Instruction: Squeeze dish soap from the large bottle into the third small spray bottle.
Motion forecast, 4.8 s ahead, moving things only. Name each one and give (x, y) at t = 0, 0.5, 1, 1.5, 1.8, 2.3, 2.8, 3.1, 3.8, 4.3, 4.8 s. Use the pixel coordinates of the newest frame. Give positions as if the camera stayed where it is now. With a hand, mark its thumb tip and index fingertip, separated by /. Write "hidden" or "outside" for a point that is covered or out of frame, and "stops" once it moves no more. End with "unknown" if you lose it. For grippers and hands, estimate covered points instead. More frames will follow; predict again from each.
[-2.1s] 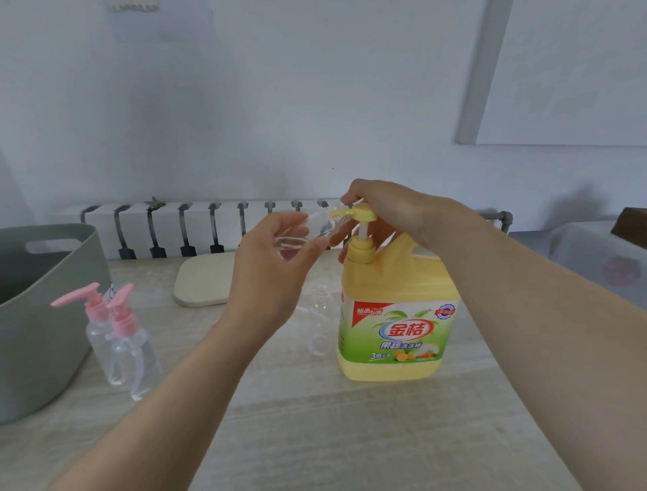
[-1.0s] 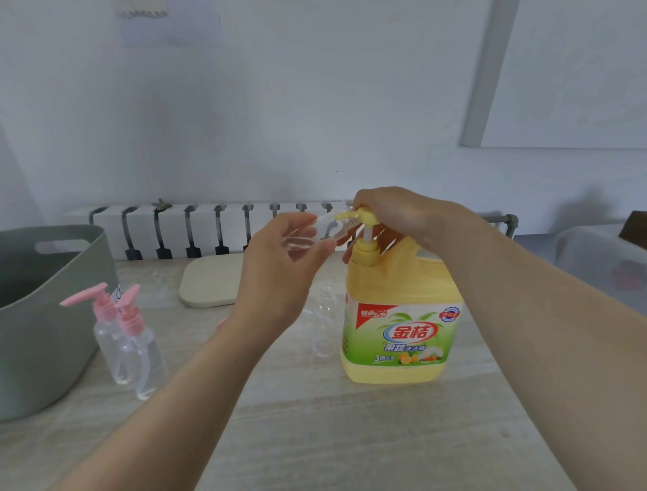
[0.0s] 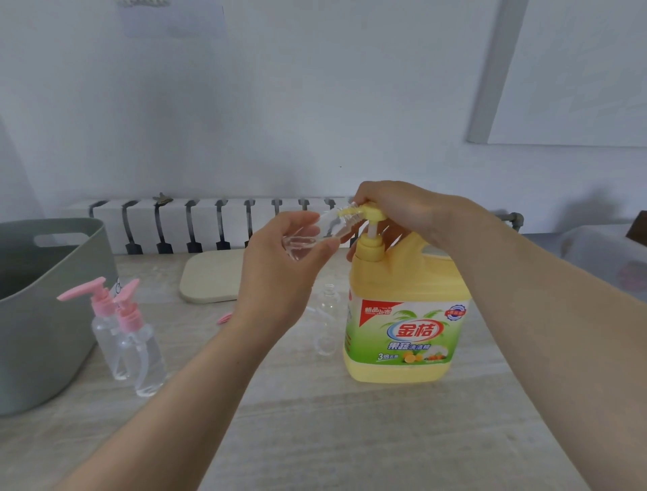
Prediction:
right hand: (353, 199)/(344, 235) (356, 201)/(344, 239) (355, 200)/(344, 241) (358, 198)/(345, 235) (359, 199)/(346, 234) (364, 213)/(352, 239) (349, 187)/(345, 245) (349, 177)/(345, 243) (365, 220)/(350, 244) (349, 195)/(347, 245) (364, 214)/(359, 243)

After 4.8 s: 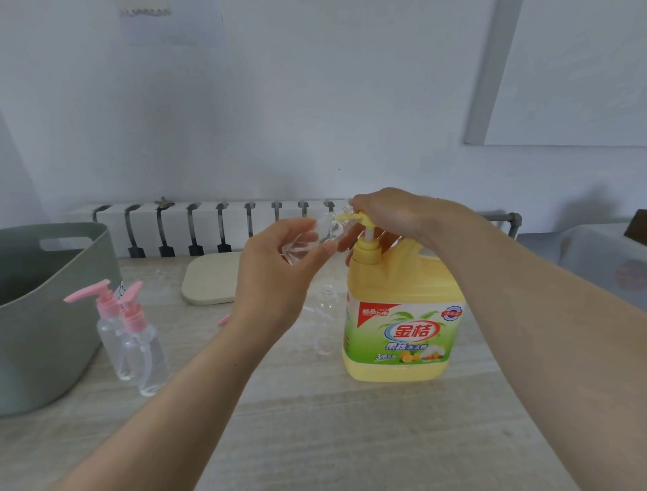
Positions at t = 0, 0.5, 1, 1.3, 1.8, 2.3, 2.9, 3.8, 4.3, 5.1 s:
right hand: (361, 216)/(356, 244) (345, 192)/(341, 242) (358, 204)/(343, 233) (362, 214)/(348, 243) (341, 196)/(343, 244) (356, 204)/(347, 231) (364, 217)/(356, 241) (354, 193)/(351, 222) (362, 214)/(356, 243) (347, 189)/(339, 233)

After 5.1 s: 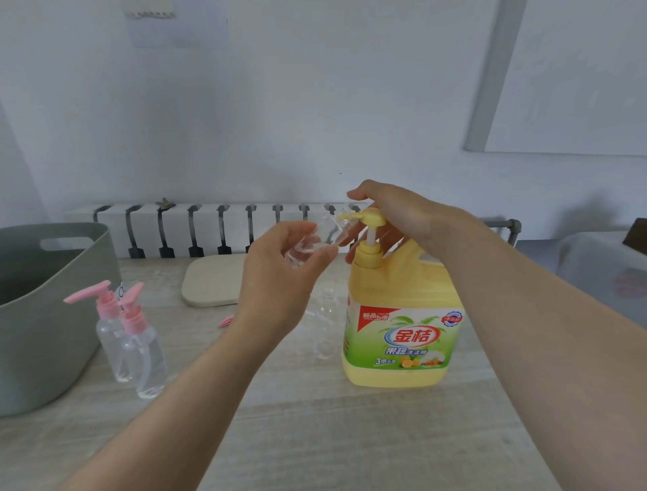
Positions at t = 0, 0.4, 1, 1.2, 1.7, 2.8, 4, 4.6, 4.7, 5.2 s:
right hand: (350, 195)/(341, 238) (367, 218)/(364, 236) (352, 212)/(344, 250) (349, 197)/(342, 247) (362, 214)/(355, 243) (353, 208)/(344, 243) (349, 194)/(349, 251) (360, 218)/(347, 254) (361, 219)/(347, 253) (348, 190)/(343, 243)

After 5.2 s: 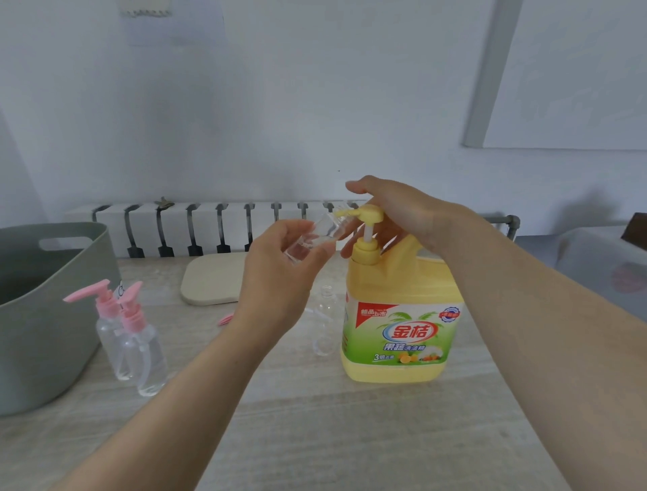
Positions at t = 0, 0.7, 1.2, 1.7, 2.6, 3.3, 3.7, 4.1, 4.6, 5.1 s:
right hand: (345, 187)/(341, 240) (361, 217)/(350, 244) (350, 199)/(341, 241) (351, 203)/(342, 241) (352, 206)/(342, 248) (354, 202)/(343, 235) (361, 215)/(352, 244) (350, 199)/(340, 244) (351, 202)/(341, 240) (360, 217)/(350, 248)

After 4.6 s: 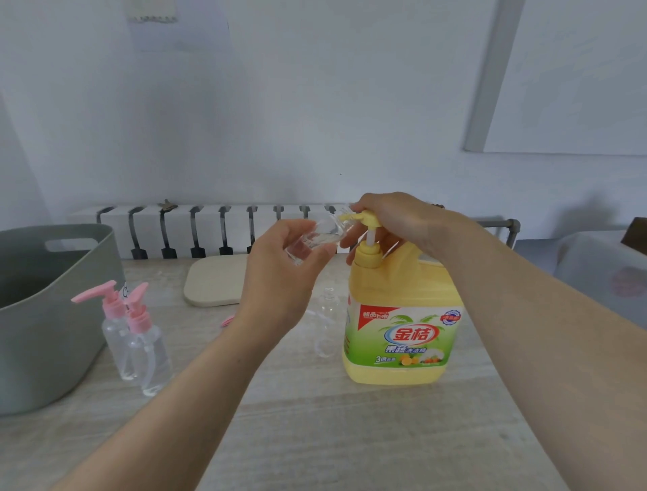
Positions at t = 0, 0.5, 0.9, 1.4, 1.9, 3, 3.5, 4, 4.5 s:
right hand: (354, 206)/(344, 243) (362, 221)/(352, 251) (353, 204)/(343, 248) (358, 207)/(345, 243) (362, 217)/(351, 248) (361, 207)/(356, 238) (364, 221)/(358, 249) (352, 209)/(349, 246) (355, 197)/(348, 230)

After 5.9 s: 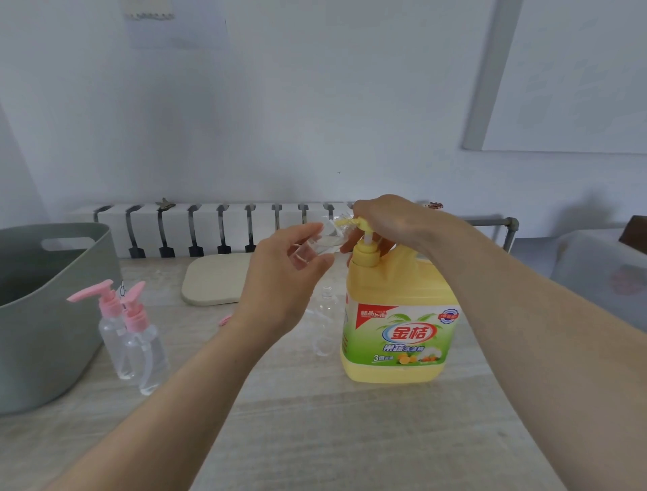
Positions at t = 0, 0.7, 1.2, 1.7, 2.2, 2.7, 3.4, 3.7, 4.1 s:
right hand: (360, 213)/(362, 246) (352, 204)/(347, 244) (361, 214)/(363, 250) (344, 187)/(348, 246) (356, 209)/(346, 240) (363, 211)/(365, 236) (357, 201)/(353, 230) (365, 208)/(370, 229) (363, 212)/(367, 239)

